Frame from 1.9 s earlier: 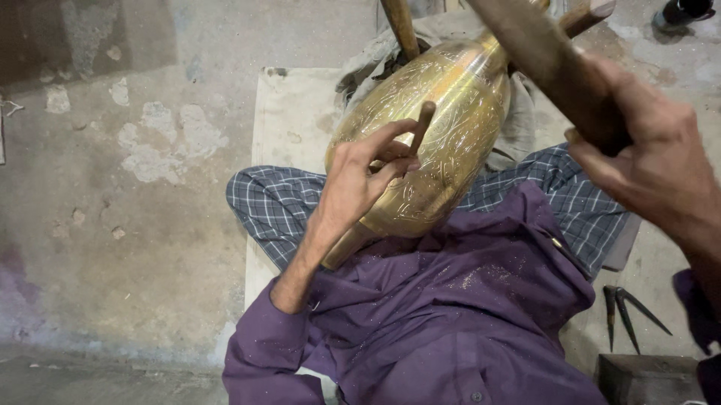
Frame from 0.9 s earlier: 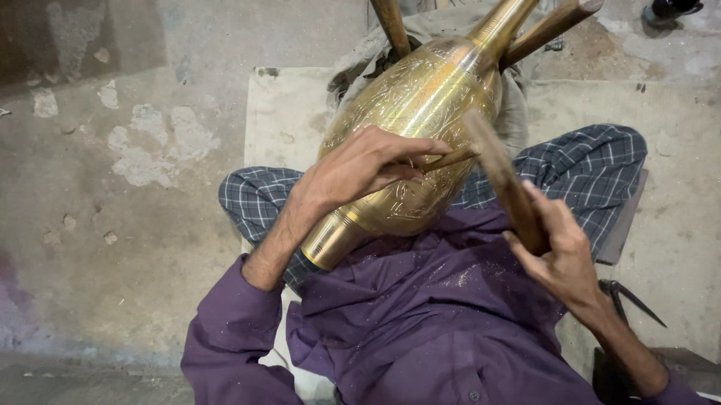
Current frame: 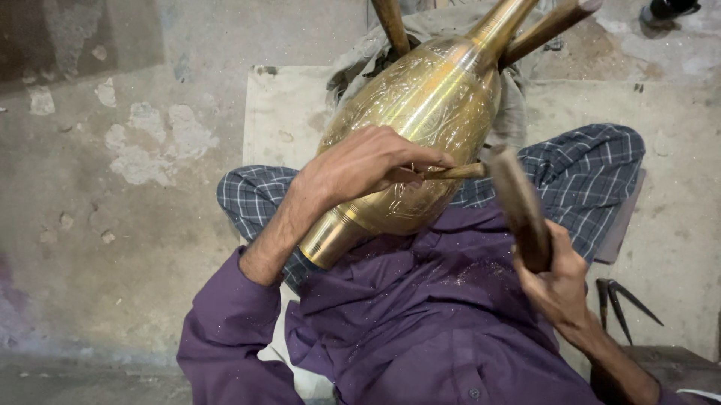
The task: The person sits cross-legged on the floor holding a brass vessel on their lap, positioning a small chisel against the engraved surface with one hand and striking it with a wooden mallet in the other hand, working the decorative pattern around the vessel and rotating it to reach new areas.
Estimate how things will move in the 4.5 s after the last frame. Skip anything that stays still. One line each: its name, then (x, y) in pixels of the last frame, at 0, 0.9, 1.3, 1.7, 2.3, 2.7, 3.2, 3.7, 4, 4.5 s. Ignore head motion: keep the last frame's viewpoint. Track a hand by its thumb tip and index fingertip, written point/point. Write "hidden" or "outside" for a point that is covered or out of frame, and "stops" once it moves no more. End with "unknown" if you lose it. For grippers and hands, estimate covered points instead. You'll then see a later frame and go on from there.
small chisel: (451, 173) (394, 130) (399, 134) (411, 140) (419, 143) (379, 129) (373, 135) (372, 145) (364, 151) (347, 163)
flat wooden mallet: (519, 209) (515, 121) (496, 110) (500, 120) (508, 133) (516, 132) (482, 94) (438, 90) (406, 99) (418, 121)
left hand: (418, 178)/(450, 159) (398, 161)/(389, 118) (395, 164)/(395, 125) (398, 168)/(404, 127) (402, 175)/(417, 131) (390, 156)/(376, 113) (385, 159)/(364, 123) (386, 162)/(358, 128) (383, 163)/(356, 144) (371, 166)/(342, 148)
right hand: (515, 250)/(535, 231) (540, 189)/(551, 133) (580, 142)/(554, 77) (568, 153)/(563, 87) (576, 179)/(571, 118) (574, 173)/(559, 119) (569, 126)/(529, 76) (541, 82)/(474, 42) (526, 78)/(450, 46) (545, 112)/(472, 86)

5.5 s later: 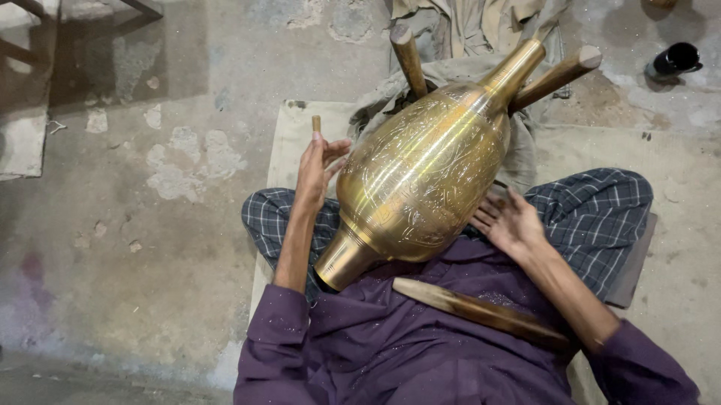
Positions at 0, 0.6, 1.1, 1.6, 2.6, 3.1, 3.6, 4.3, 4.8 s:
engraved brass vase: (424, 171) (420, 174) (416, 172) (413, 173) (433, 181) stops
small chisel: (318, 135) (335, 138) (342, 143) (338, 149) (345, 149) (323, 161) (352, 162) (349, 155) (329, 162)
left hand: (315, 125)/(341, 138) (343, 122)/(357, 139) (350, 133)/(363, 140) (353, 138)/(363, 151) (357, 152)/(347, 166) (334, 155)/(343, 166) (361, 155)/(377, 167) (362, 163)/(375, 164) (338, 154)/(353, 154)
right hand: (507, 178)/(479, 188) (496, 177)/(440, 187) (510, 178)/(449, 190) (512, 178)/(448, 193) (510, 171)/(462, 182) (496, 172)/(462, 174) (527, 224)/(482, 223) (490, 184)/(449, 187) (515, 199)/(480, 211)

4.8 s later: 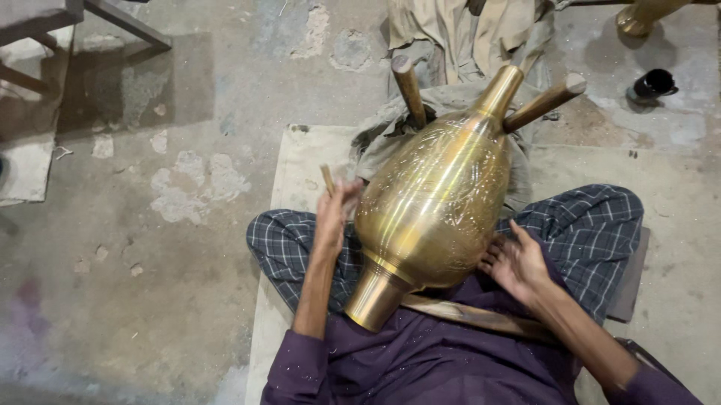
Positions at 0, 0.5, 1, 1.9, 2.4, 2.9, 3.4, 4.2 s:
small chisel: (329, 183) (338, 171) (324, 164) (350, 169) (386, 149) (405, 153) (409, 159) (420, 160)
flat wooden mallet: (479, 318) (479, 318) (479, 318) (474, 309) (497, 305) (536, 144) (499, 119) (500, 136)
left hand: (338, 176)/(352, 175) (349, 162)/(355, 172) (328, 154)/(342, 159) (369, 187)/(344, 154) (393, 177)/(378, 131) (404, 183)/(402, 139) (406, 186)/(408, 147) (413, 188)/(417, 149)
right hand: (511, 217)/(478, 228) (482, 219)/(441, 231) (471, 217)/(433, 228) (511, 328)/(499, 290) (544, 323)/(526, 287) (561, 215)/(572, 159) (556, 168)/(547, 109) (576, 166)/(550, 113)

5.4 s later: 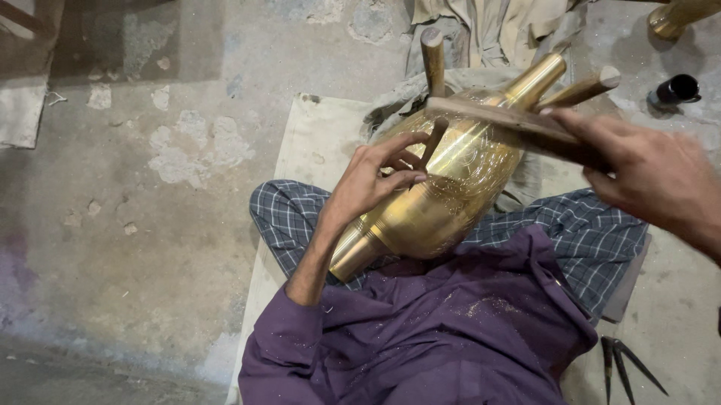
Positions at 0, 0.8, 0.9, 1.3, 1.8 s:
small chisel: (430, 146) (426, 152) (423, 150) (416, 151) (409, 156)
flat wooden mallet: (520, 130) (514, 126) (531, 103) (540, 116) (513, 88)
left hand: (424, 177)/(426, 135) (423, 180)/(421, 141) (422, 182)/(419, 141) (421, 182)/(412, 141) (413, 182)/(405, 146)
right hand: (585, 161)/(572, 111) (590, 148)/(576, 101) (594, 142)/(577, 87) (585, 146)/(562, 94) (581, 139)/(564, 76)

